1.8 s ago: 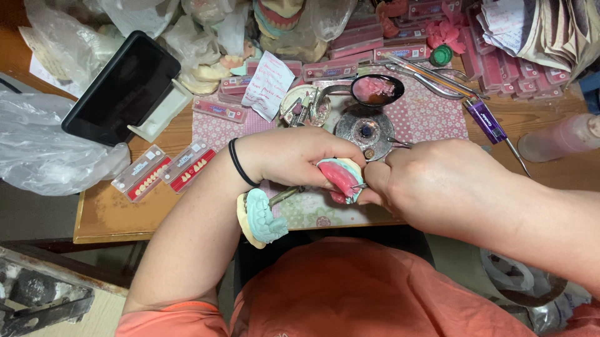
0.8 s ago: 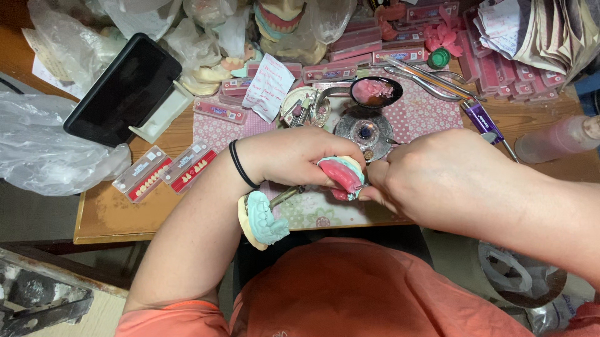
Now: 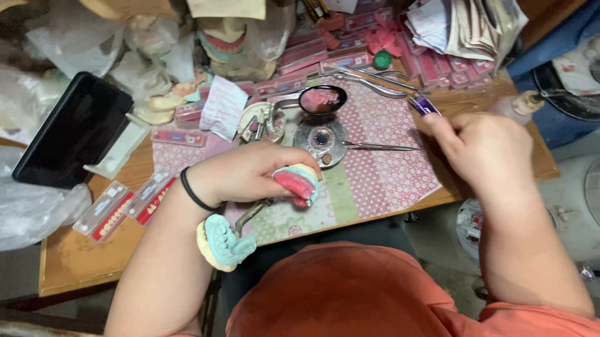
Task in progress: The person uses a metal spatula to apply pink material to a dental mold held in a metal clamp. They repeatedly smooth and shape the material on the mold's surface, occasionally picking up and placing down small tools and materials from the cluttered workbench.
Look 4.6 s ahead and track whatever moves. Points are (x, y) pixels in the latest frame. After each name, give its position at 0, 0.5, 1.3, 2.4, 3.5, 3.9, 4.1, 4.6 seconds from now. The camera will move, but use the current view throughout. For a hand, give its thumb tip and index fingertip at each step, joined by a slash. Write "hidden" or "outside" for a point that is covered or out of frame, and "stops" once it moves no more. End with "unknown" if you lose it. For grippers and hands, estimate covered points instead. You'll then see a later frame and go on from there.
dental molds in hinged metal clamp: (262, 208) (260, 208) (260, 209) (265, 201) (275, 220) (274, 217) (272, 214) (262, 211)
flat steel scalpel: (420, 113) (423, 110) (414, 106) (399, 129) stops
left hand: (304, 191)/(317, 182) (299, 189)/(315, 179) (293, 188)/(312, 176) (267, 166)/(246, 134) (258, 220)/(281, 191) (257, 216)/(279, 190) (251, 210)/(275, 181) (219, 218)/(229, 174)
right hand: (424, 118)/(452, 146) (437, 126)/(423, 101) (419, 115)/(413, 95) (369, 149)/(371, 151) (287, 248)/(289, 183) (284, 244)/(287, 180) (286, 239)/(287, 179) (292, 239)/(282, 168)

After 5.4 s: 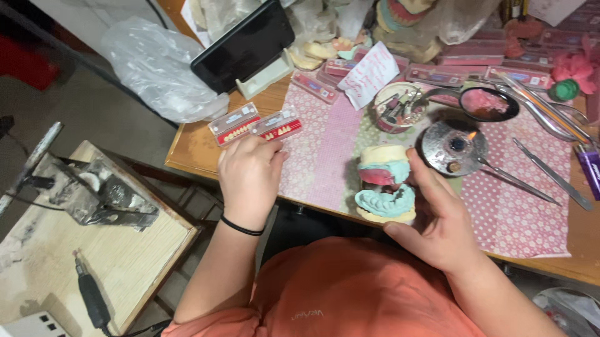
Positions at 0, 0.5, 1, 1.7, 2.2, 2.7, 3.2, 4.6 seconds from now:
dental molds in hinged metal clamp: (385, 184) (383, 184) (386, 186) (386, 185) (390, 184) (418, 183) (418, 185) (424, 190)
metal wax spatula: (517, 182) (517, 182) (517, 182) (517, 182) (517, 182) (517, 182) hidden (568, 144)
left hand: (282, 153)/(280, 145) (289, 154)/(285, 156) (354, 166)/(352, 165) (317, 146)/(314, 145) (336, 141)/(336, 119) (419, 175)/(420, 115) (410, 177)/(414, 130) (415, 181)/(410, 143)
right hand: (387, 226)/(412, 156) (385, 221)/(410, 156) (386, 226)/(411, 155) (387, 223)/(412, 153) (393, 224)/(415, 150) (438, 230)/(456, 159) (549, 185)/(530, 175) (587, 142)/(564, 139)

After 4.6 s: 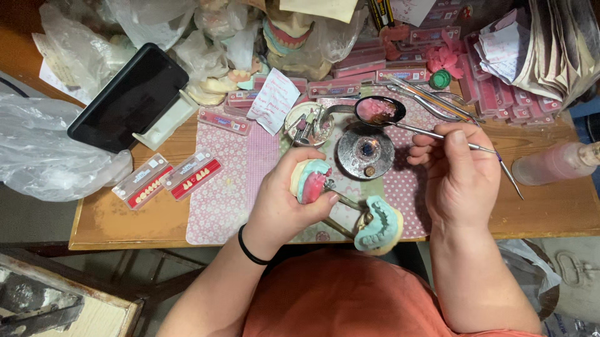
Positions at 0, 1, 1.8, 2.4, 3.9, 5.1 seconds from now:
dental molds in hinged metal clamp: (345, 204) (338, 213) (345, 212) (342, 214) stops
metal wax spatula: (442, 138) (384, 188) (441, 139) (424, 165) (392, 204) (386, 204)
right hand: (455, 132)/(441, 131) (393, 198)/(377, 185) (461, 137)/(440, 134) (436, 167)/(414, 157) (397, 213)/(374, 201) (384, 217)/(366, 199)

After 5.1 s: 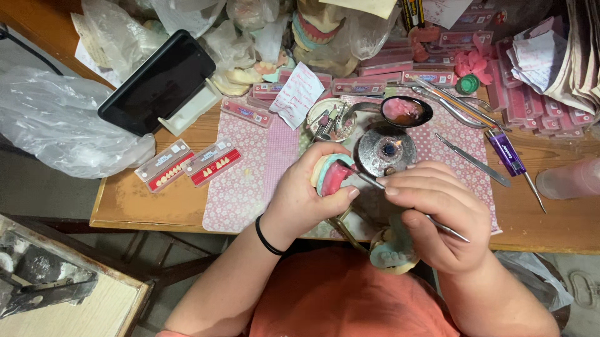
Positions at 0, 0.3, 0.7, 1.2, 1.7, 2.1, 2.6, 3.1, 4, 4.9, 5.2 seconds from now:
dental molds in hinged metal clamp: (359, 213) (359, 213) (359, 214) (359, 214) (360, 214) (362, 213) (359, 211) (350, 209) (331, 207) stops
metal wax spatula: (411, 204) (408, 208) (409, 208) (413, 210) (411, 212) (459, 192) (486, 155) (494, 152) hidden hidden hidden
left hand: (353, 192)/(347, 156) (353, 192)/(347, 157) (352, 191)/(347, 156) (353, 193)/(347, 156) (352, 193)/(346, 157) (353, 192)/(347, 157) (349, 191)/(347, 157) (339, 189)/(343, 156) (317, 192)/(336, 157) (317, 192)/(331, 157) (317, 192)/(331, 157)
right hand: (410, 216)/(391, 198) (412, 222)/(391, 206) (410, 221)/(392, 205) (419, 218)/(401, 206) (415, 220)/(397, 206) (460, 198)/(443, 182) (490, 151)/(483, 145) (494, 194)/(495, 143) (401, 184)/(405, 162) (406, 180)/(421, 175) (395, 178)/(402, 167)

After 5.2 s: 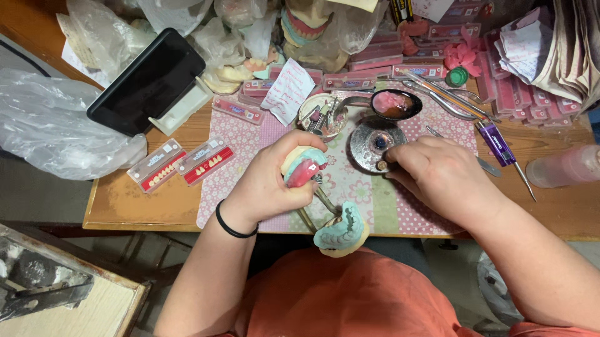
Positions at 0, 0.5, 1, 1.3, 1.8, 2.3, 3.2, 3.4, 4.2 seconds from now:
dental molds in hinged metal clamp: (322, 200) (322, 200) (321, 200) (321, 201) (321, 200) (321, 201) (321, 202) (322, 204) (236, 214)
left hand: (310, 186)/(323, 151) (314, 188)/(324, 148) (310, 184)/(322, 151) (312, 186)/(321, 152) (311, 184)/(322, 152) (310, 184)/(321, 150) (311, 186)/(321, 154) (309, 187)/(321, 153) (219, 205)/(222, 171)
right hand: (388, 171)/(394, 159) (391, 173)/(398, 169) (393, 169)/(400, 155) (396, 168)/(401, 165) (423, 151)/(444, 150) (397, 167)/(408, 164) (420, 104)/(412, 94) (424, 97)/(436, 97) (302, 194)/(297, 189)

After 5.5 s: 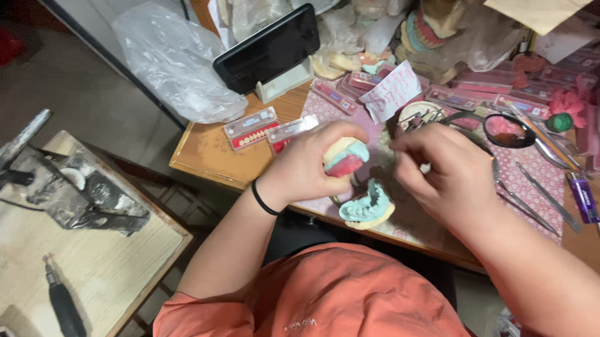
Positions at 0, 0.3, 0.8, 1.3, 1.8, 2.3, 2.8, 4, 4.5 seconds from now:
dental molds in hinged metal clamp: (356, 183) (371, 189) (370, 192) (370, 193) (373, 193) (373, 193) (365, 192) (364, 188) (383, 184)
small artificial tooth: hidden hidden (379, 181) (379, 176) (376, 179) (373, 182) (370, 185) (376, 172) (392, 160)
left hand: (346, 178)/(365, 142) (363, 187)/(387, 151) (361, 186)/(394, 151) (359, 185)/(396, 152) (374, 184)/(392, 158) (380, 181)/(394, 161) (369, 192)/(373, 149) (374, 179)/(374, 174) (388, 166)/(386, 160)
right hand: (402, 152)/(396, 150) (409, 180)/(408, 169) (376, 190)/(377, 192) (385, 191)/(375, 189) (390, 198)/(379, 185) (390, 195)/(381, 187) (384, 189)/(397, 157) (376, 175)/(375, 151) (393, 162)/(391, 140)

